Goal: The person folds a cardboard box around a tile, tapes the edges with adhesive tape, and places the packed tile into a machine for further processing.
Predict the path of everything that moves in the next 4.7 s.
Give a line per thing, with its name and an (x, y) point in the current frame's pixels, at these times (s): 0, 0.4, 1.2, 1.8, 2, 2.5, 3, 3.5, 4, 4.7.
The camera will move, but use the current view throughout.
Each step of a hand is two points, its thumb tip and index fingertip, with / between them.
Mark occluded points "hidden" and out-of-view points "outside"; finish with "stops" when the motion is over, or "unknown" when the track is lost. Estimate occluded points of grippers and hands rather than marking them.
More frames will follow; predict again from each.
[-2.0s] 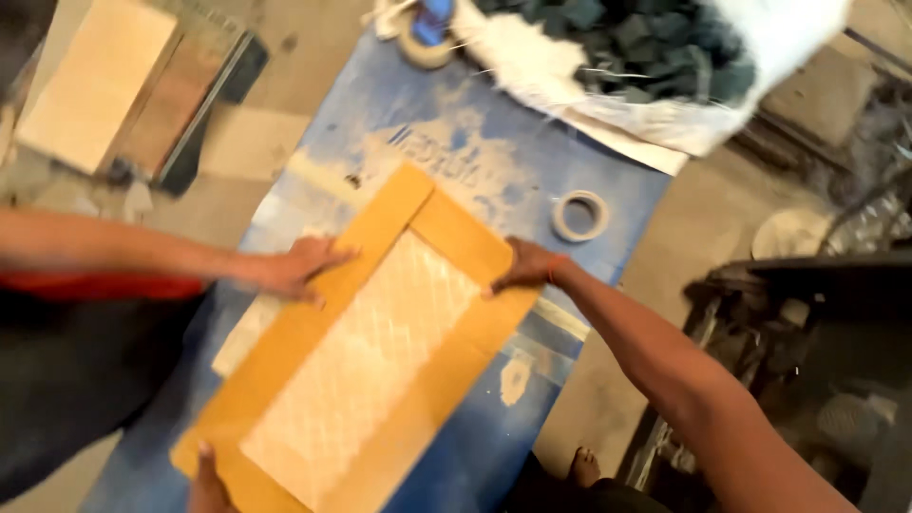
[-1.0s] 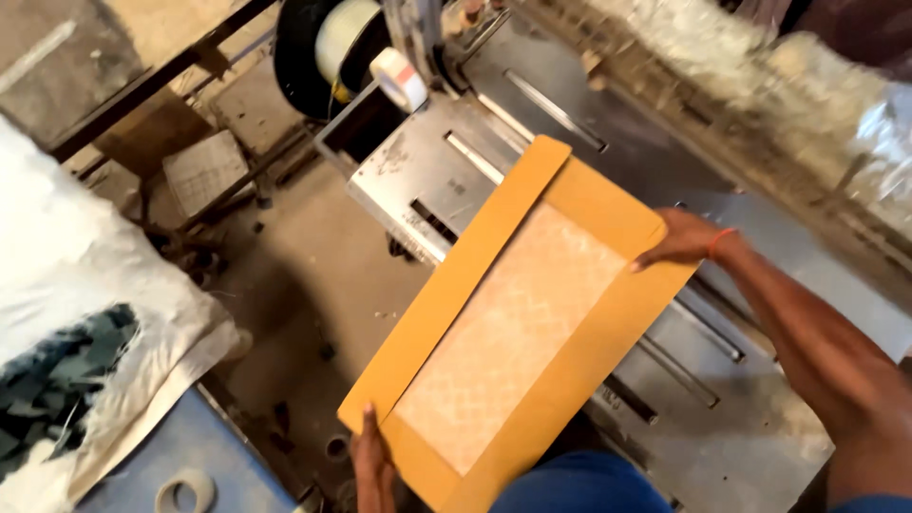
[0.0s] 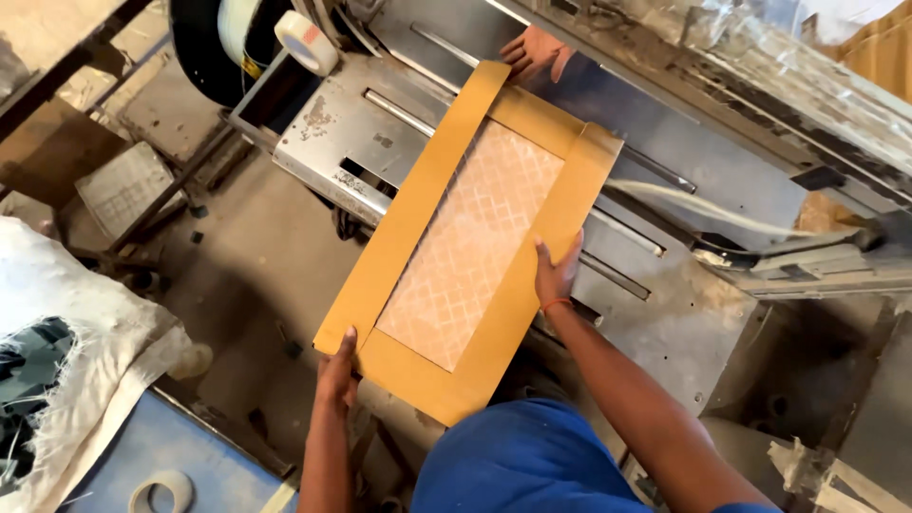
yellow cardboard box with tiles: (470, 245) (473, 252) (533, 171) (551, 143) (546, 127) (526, 151) (501, 138) (302, 240) hidden hidden
dark green plastic corner protector: hidden hidden hidden hidden hidden hidden hidden hidden (28, 368) outside
left hand: (350, 331)/(351, 326) (355, 329)/(357, 323) (357, 296)/(379, 288) (403, 220)/(412, 221) (418, 217)/(416, 214) (435, 222)/(424, 228) (346, 420)/(344, 418) (276, 488)/(281, 487) outside outside
right hand: (537, 239)/(581, 227) (541, 236)/(584, 223) (515, 262)/(561, 242) (565, 180)/(609, 167) (556, 221)/(598, 203) (572, 200)/(608, 184) (548, 240)/(547, 218) (130, 367)/(110, 350) (41, 359)/(3, 381) outside

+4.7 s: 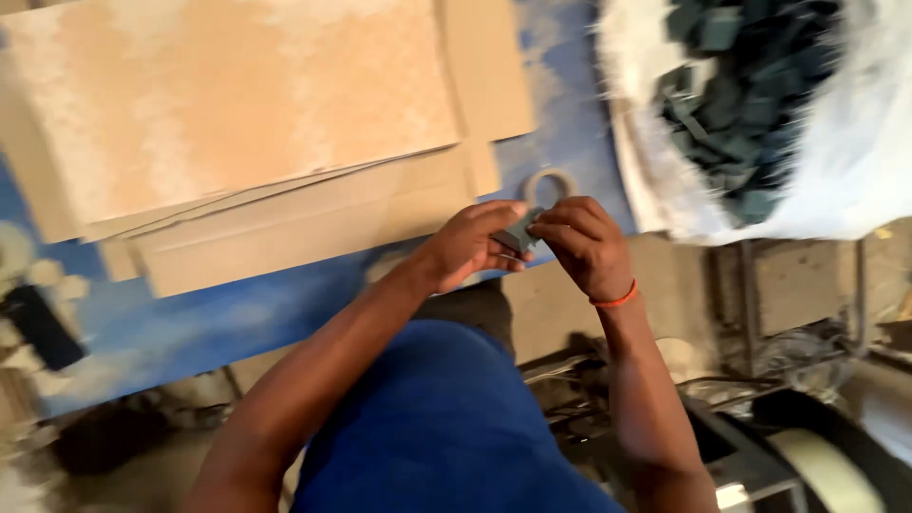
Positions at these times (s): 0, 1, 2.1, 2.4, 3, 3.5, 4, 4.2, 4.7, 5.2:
yellow and brown folding cardboard box: (256, 121) (256, 121) (256, 121) (256, 121) (297, 121) (294, 119) (282, 134) (275, 123) (287, 100) (304, 99)
stack of beige patterned tiles: (235, 93) (235, 93) (266, 103) (267, 103) (239, 105) (239, 105) (239, 105) (239, 105) (239, 105) (258, 83)
dark green plastic corner protector: (513, 238) (144, 226) (156, 248) (168, 256) (152, 250) hidden hidden hidden hidden hidden
dark green plastic corner protector: (533, 222) (366, 367) (481, 152) (487, 145) (483, 144) hidden hidden hidden hidden hidden
left hand: (505, 208)/(524, 210) (125, 220)/(117, 201) (140, 248)/(147, 236) (151, 257)/(156, 249) (143, 248)/(149, 260) (153, 243)/(149, 240) (201, 193)/(135, 228) (195, 188)/(135, 224) (232, 218)/(149, 212) (196, 216)/(115, 170)
right hand: (544, 232)/(540, 222) (367, 381)/(374, 367) (489, 145)/(485, 142) (493, 140)/(484, 138) (489, 140)/(546, 146) (473, 140)/(489, 141) (462, 160)/(454, 134) (488, 160)/(467, 154) (471, 170)/(456, 155) (434, 128)/(460, 91)

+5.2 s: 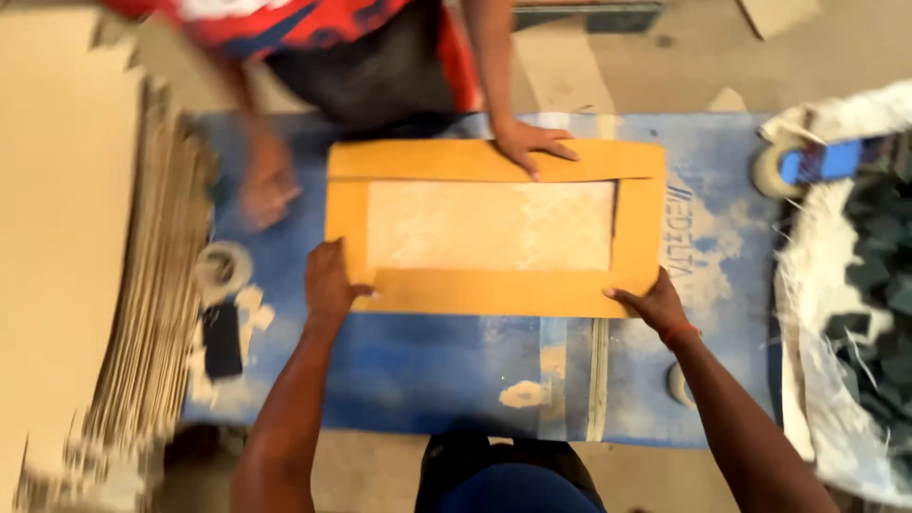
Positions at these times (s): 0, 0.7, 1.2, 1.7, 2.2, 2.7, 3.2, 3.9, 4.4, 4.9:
yellow and brown folding cardboard box: (493, 228) (476, 232) (520, 457) outside outside outside outside outside outside outside
stack of beige patterned tiles: (493, 225) (482, 230) (533, 469) outside outside outside outside outside outside outside
left hand: (373, 292)/(336, 239) (337, 168)/(342, 175) unknown
right hand: (605, 293)/(632, 266) (593, 296)/(623, 273) outside/(592, 498) outside outside outside outside outside outside outside

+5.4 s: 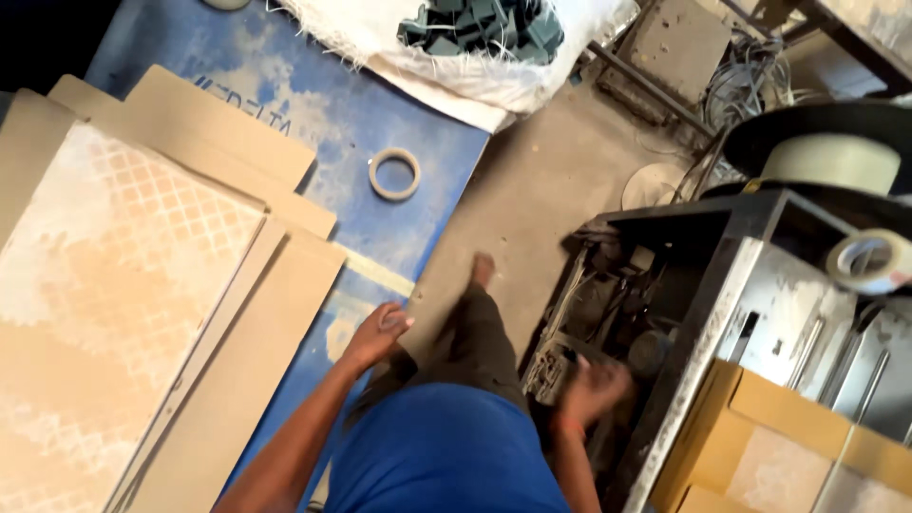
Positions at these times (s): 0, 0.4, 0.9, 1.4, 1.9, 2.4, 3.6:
dark green plastic corner protector: hidden hidden hidden hidden (393, 106) (399, 81) (147, 482)
dark green plastic corner protector: hidden hidden hidden hidden (521, 98) (473, 10) (306, 182)
white woven sack of corner protectors: (463, 43) (463, 43) outside outside outside stops
left hand: (410, 322)/(399, 306) (415, 254)/(402, 242) (426, 274)/(412, 268) (378, 277)/(365, 263) (380, 185)/(361, 168) (392, 84)/(377, 64) (134, 489)/(121, 487)
right hand: (585, 361)/(630, 374) (559, 122)/(550, 137) (597, 60)/(557, 67) (583, 48)/(578, 58) (508, 100)/(529, 60) (463, 34)/outside (300, 177)/(297, 172)

